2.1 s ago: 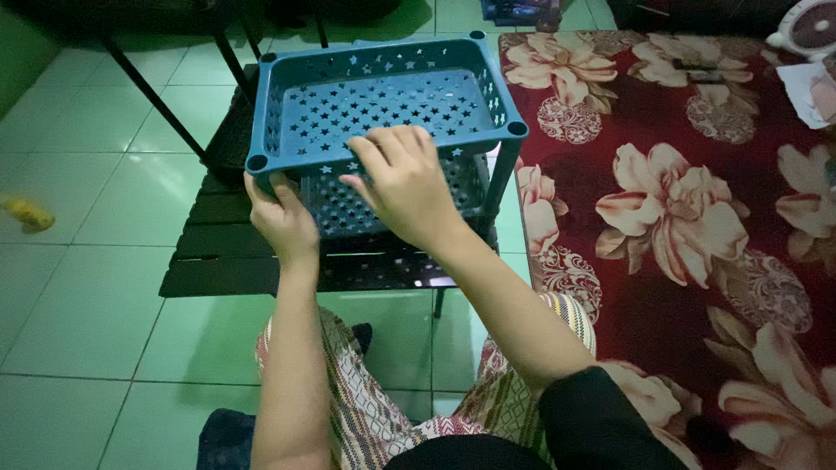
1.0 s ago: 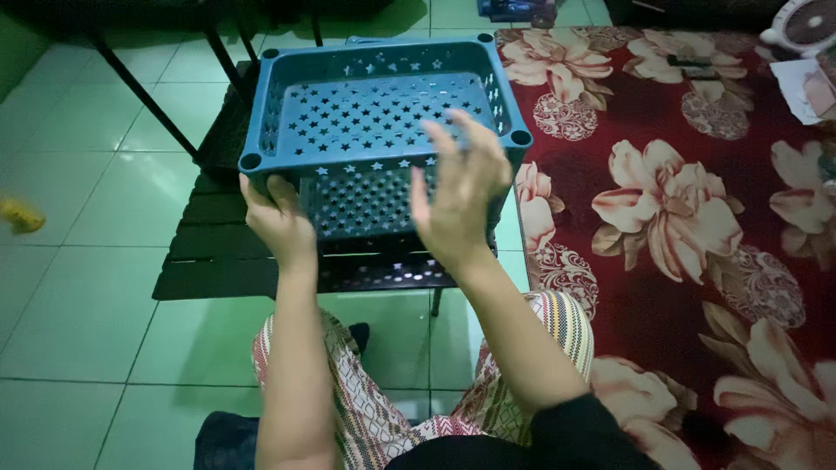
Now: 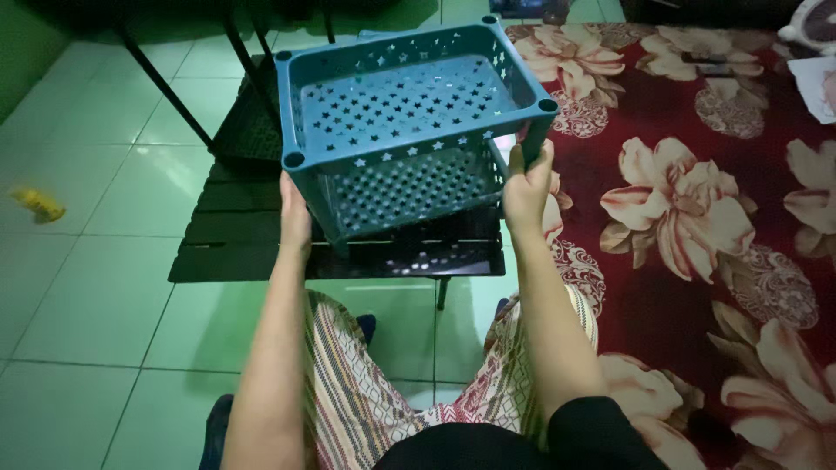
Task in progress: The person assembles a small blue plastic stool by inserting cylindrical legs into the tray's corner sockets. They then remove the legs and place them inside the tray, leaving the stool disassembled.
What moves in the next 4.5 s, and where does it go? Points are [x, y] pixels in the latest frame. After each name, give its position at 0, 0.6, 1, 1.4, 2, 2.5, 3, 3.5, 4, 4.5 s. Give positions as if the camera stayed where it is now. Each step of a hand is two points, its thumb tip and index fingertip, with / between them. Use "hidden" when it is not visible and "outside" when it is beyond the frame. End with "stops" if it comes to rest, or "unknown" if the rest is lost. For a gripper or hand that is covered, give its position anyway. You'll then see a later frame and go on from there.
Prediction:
blue star-perforated tray: [411, 97] [416, 106] [429, 120] [460, 121] [408, 86] [405, 113] [383, 88] [379, 104] stops
blue tray base with legs: [408, 187] [427, 210] [418, 245] [432, 226] [405, 182] [394, 202] [388, 188] [388, 195] [393, 197] [395, 198]
blue cylindrical leg: [530, 150] [555, 117] hidden hidden hidden hidden hidden hidden hidden hidden
left hand: [293, 179]/[293, 160] [323, 210]/[321, 177] [345, 278]/[339, 255] [401, 277]/[396, 249] [458, 251]/[443, 232] [500, 275]/[472, 233] [319, 215]/[263, 200] [339, 232]/[308, 223] [354, 149]/[383, 146] [357, 150]/[382, 149]
right hand: [517, 148]/[523, 142] [544, 108]/[549, 106] [523, 92]/[526, 76] [558, 93]/[562, 77] [461, 234]/[482, 200] [468, 209]/[478, 201] [476, 162]/[481, 161] [482, 156]/[485, 156] [488, 153]/[490, 167] [480, 162]/[486, 171]

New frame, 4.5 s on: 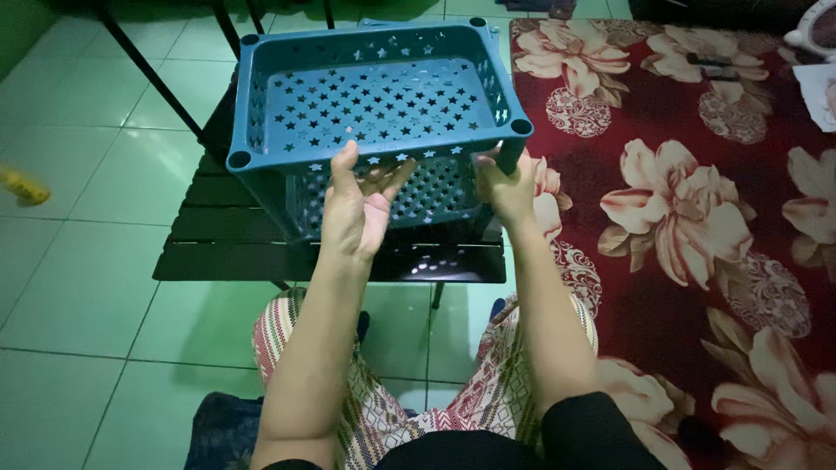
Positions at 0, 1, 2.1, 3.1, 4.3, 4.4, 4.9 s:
blue tray base with legs: [389, 196] [391, 189] [368, 196] [374, 193] [393, 193] [391, 194] [382, 200]
left hand: [348, 145]/[375, 144] [342, 141]/[373, 134] [271, 174]/[274, 170] [268, 177]/[280, 171] [265, 183]/[276, 168] [266, 181]/[255, 157] [420, 139]/[443, 135]
right hand: [479, 159]/[485, 168] [479, 161]/[487, 160] [323, 165]/[328, 150] [326, 159]/[329, 151] [505, 163]/[541, 145] [501, 165]/[528, 145] [481, 157]/[485, 154]

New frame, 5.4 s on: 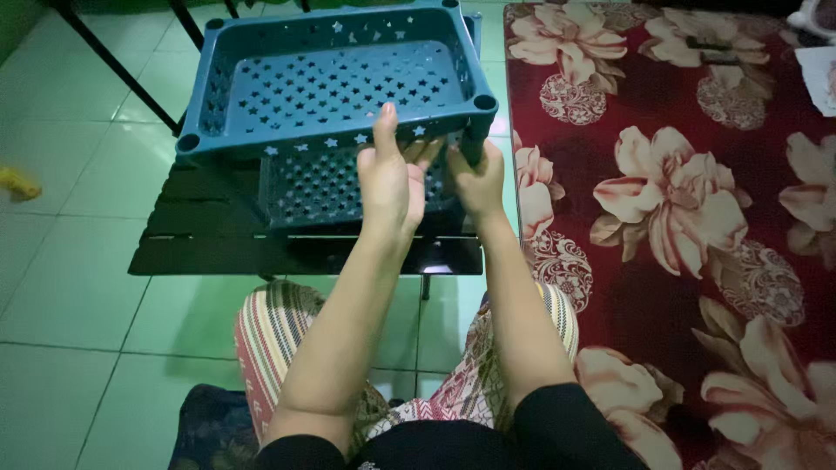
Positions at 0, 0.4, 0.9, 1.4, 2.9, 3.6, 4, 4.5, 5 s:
blue star-perforated tray: [337, 81] [339, 82] [334, 79] [345, 79] [364, 83] [355, 87] [351, 76] [361, 83] [354, 60]
blue tray base with legs: [355, 183] [353, 185] [348, 182] [344, 182] [369, 183] [359, 178] [357, 181] [379, 198] [355, 166]
left hand: [385, 111]/[405, 107] [386, 111]/[411, 106] [285, 182]/[223, 177] [228, 159]/[220, 141] [328, 218]/[258, 213] [397, 260]/[325, 220] [389, 254]/[319, 221] [357, 256]/[308, 214] [277, 191]/[245, 175]
right hand: [450, 149]/[454, 151] [452, 147]/[453, 144] [475, 152]/[519, 119] [293, 144]/[277, 127] [465, 195]/[462, 184] [372, 238]/[385, 218] [455, 191]/[488, 165] [460, 203]/[460, 185] [370, 221]/[381, 206]

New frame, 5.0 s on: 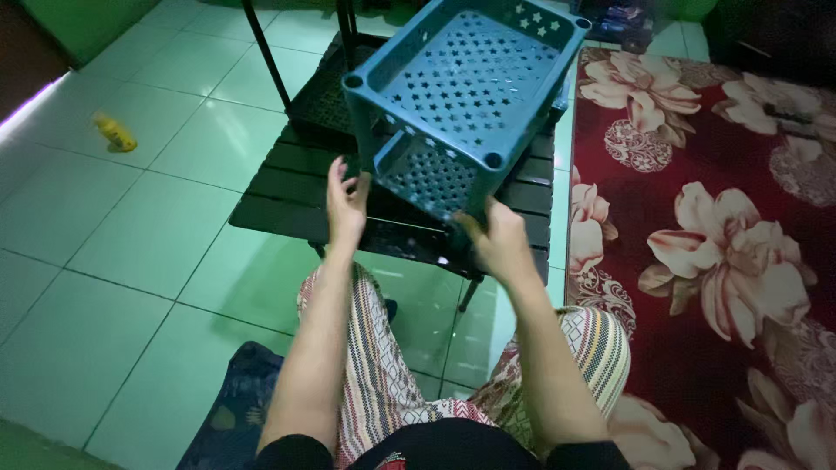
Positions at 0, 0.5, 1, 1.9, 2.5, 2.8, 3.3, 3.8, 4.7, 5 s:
blue star-perforated tray: [470, 72] [437, 57] [456, 81] [458, 83] [450, 80] [456, 68] [453, 75] [458, 74] [461, 74] [469, 50]
blue tray base with legs: [444, 167] [436, 141] [445, 173] [446, 178] [447, 177] [451, 172] [443, 177] stops
blue cylindrical leg: hidden [544, 82] [563, 148] [560, 172] [554, 168] [563, 169] [555, 165] [554, 186] stops
left hand: [368, 178]/[342, 158] [420, 213]/[399, 192] [376, 215]/[364, 197] [434, 148]/[444, 144] [439, 118]/[464, 129] [422, 106]/[459, 120] [435, 116]/[462, 127] [369, 173]/[353, 155] [340, 134]/[331, 116] [339, 136]/[334, 122]
right hand: [458, 217]/[469, 206] [404, 201]/[414, 187] [546, 154]/[581, 138] [543, 157]/[543, 161] [532, 159]/[537, 180] [533, 169]/[546, 187] [529, 165]/[537, 177] [541, 168]/[597, 155] [406, 123]/[404, 112] [419, 98]/[412, 90]

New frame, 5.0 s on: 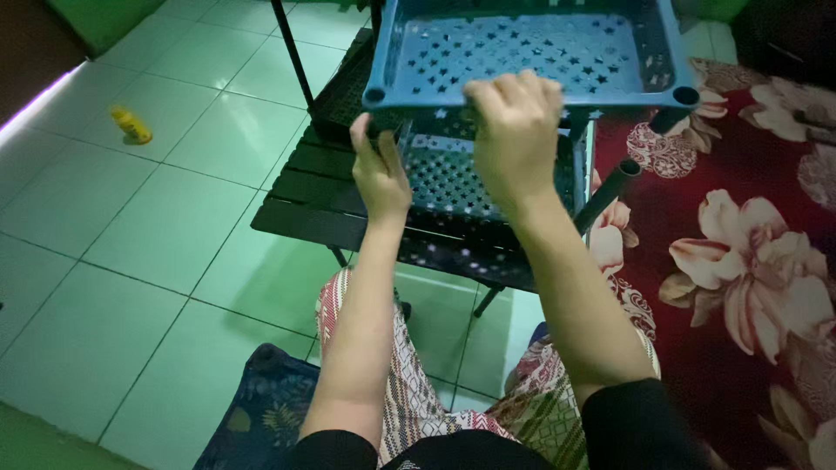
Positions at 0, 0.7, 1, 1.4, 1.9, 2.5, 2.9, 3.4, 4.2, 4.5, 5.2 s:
blue star-perforated tray: [525, 50] [597, 80] [572, 90] [582, 107] [525, 93] [755, 53] [607, 24] [537, 65] [530, 79] [522, 85] [537, 70]
left hand: [384, 133]/[377, 118] [386, 174]/[354, 121] [441, 168]/[417, 119] [425, 165]/[431, 128] [410, 148]/[393, 90] [514, 188]/[492, 146] [522, 227]/[507, 218] [523, 225]/[508, 215] [523, 226]/[509, 217] [524, 225]/[509, 217] [534, 232]/[509, 218]
right hand: [477, 98]/[470, 89] [573, 138]/[567, 132] [544, 154]/[545, 143] [557, 164]/[556, 151] [765, 99]/[764, 56] [816, 56]/[825, 56] [660, 82]/[663, 92] [587, 100]/[597, 104] [590, 106]/[583, 105] [589, 108]/[587, 109] [605, 208]/[602, 192]

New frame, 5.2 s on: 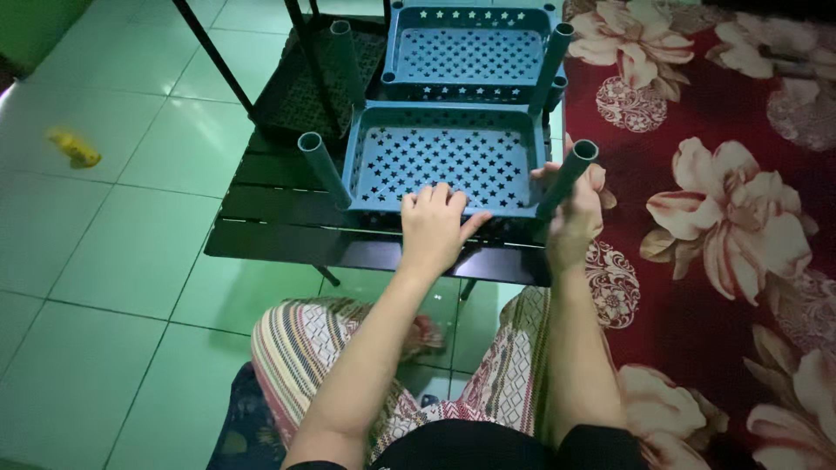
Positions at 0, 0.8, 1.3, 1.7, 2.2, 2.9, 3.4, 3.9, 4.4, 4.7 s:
blue cylindrical leg: [566, 179] [558, 164] [563, 166] [558, 164] [562, 166] [570, 167] [564, 166] [650, 101] [525, 45] [511, 64]
right hand: [555, 182]/[550, 166] [530, 164]/[535, 185] [535, 165]/[547, 172] [539, 166]/[538, 176] [531, 187]/[573, 158] [536, 197]/[536, 176] [537, 197]/[551, 189] [624, 127]/[622, 111] [551, 51]/[552, 52] [569, 44]/[567, 40]

